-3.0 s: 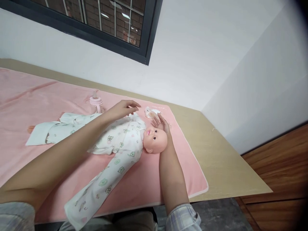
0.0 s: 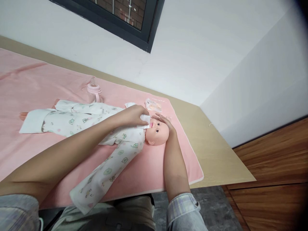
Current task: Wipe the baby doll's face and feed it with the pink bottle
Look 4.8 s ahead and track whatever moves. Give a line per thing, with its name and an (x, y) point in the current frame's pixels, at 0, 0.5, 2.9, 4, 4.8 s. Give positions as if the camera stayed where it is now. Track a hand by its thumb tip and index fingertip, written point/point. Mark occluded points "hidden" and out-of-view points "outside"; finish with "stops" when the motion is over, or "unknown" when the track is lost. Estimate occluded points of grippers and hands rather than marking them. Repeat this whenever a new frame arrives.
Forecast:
folded white tissue: (145, 121) (148, 118) (151, 121) (148, 122) (151, 117)
left hand: (146, 123)/(141, 122) (147, 122)/(143, 122) (147, 123)/(148, 126) (146, 124)/(143, 125) (146, 121)/(144, 123)

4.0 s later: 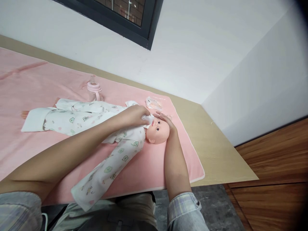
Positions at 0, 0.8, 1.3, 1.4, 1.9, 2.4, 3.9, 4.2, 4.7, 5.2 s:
folded white tissue: (148, 120) (151, 115) (153, 114) (153, 113) (154, 114) (154, 117) (145, 99) (145, 99) (143, 100) (157, 102)
left hand: (146, 122)/(143, 123) (146, 119)/(144, 121) (147, 117)/(151, 119) (146, 116)/(150, 120) (146, 118)/(151, 122) (147, 119)/(151, 123) (136, 101)/(139, 100) (138, 101)/(140, 102) (136, 99)/(147, 86) (132, 95)/(135, 79)
right hand: (160, 114)/(157, 112) (159, 114)/(156, 112) (159, 114)/(155, 112) (159, 114)/(155, 112) (159, 114)/(156, 113) (158, 115)/(155, 113) (148, 109)/(144, 109) (144, 113)/(141, 111) (147, 110)/(141, 109) (162, 104)/(158, 103)

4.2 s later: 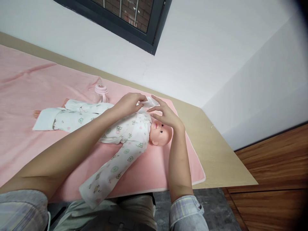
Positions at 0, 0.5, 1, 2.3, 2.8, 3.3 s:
folded white tissue: (150, 102) (149, 103) (161, 105) stops
pink baby bottle: (101, 92) (101, 92) (101, 92) (101, 92) (100, 92) (111, 82)
left hand: (143, 104)/(146, 105) (142, 102)/(153, 90) (138, 98)/(142, 83) (98, 87)/(91, 71) (109, 96)/(101, 87) (119, 85)/(110, 74)
right hand: (149, 116)/(146, 114) (152, 112)/(146, 112) (165, 108)/(162, 106) (170, 111)/(168, 108) (170, 118)/(171, 113) unknown

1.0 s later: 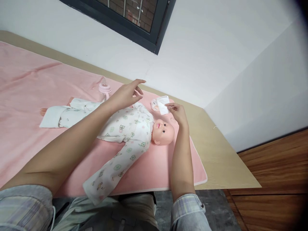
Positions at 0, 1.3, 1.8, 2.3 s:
pink baby bottle: (104, 90) (104, 90) (104, 91) (115, 80)
left hand: (141, 97)/(145, 82) (102, 86)/(95, 70) (112, 95)/(105, 86) (123, 84)/(114, 73)
right hand: (168, 107)/(165, 106) (172, 111)/(171, 107) (172, 117)/(174, 113) unknown

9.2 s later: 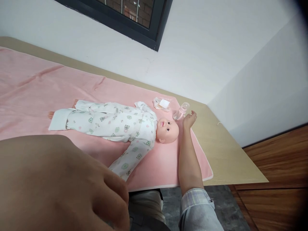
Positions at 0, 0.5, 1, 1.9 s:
pink baby bottle: (181, 112) (181, 111) (181, 111) (183, 102)
right hand: (190, 115)/(191, 111) (181, 111)/(188, 107) (179, 111)/(187, 107) (182, 101)/(188, 99)

